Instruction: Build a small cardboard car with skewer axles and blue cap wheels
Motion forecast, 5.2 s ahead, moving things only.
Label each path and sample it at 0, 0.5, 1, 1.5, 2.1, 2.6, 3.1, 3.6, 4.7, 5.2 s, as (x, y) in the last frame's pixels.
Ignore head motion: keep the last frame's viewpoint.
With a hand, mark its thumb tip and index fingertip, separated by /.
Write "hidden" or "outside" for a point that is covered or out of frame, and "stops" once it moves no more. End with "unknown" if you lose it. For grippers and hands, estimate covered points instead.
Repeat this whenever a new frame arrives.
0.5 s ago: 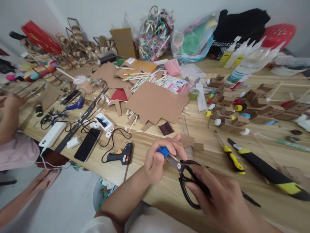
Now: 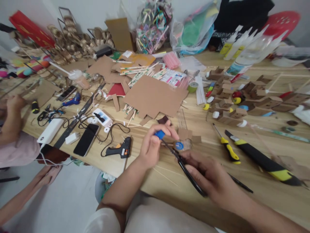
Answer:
black-handled scissors: (183, 165) (190, 172) stops
blue bottle cap: (160, 135) (140, 139) (143, 144) (144, 142) (152, 143) (151, 144) (151, 144) (154, 147) (158, 143) (162, 143)
small cardboard chassis with skewer axle: hidden (166, 146) (168, 145) (168, 143) (179, 146) (177, 147) (176, 149) (166, 146) (168, 143) (175, 145)
left hand: (153, 135)/(165, 135) (138, 141)/(141, 136) (143, 143)/(144, 140) (142, 142)/(144, 138) (150, 145)/(149, 138) (149, 147)/(147, 139) (151, 148)/(148, 140) (157, 152)/(153, 142) (160, 145)/(161, 139) (164, 144)/(163, 139)
right hand: (183, 163)/(177, 168) (192, 173)/(194, 178) (183, 145)/(181, 146) (181, 142)/(176, 148) (190, 150)/(187, 161) (186, 152)/(187, 162) (190, 154)/(187, 166) (173, 151)/(182, 158) (176, 147)/(174, 154) (179, 148)/(175, 153)

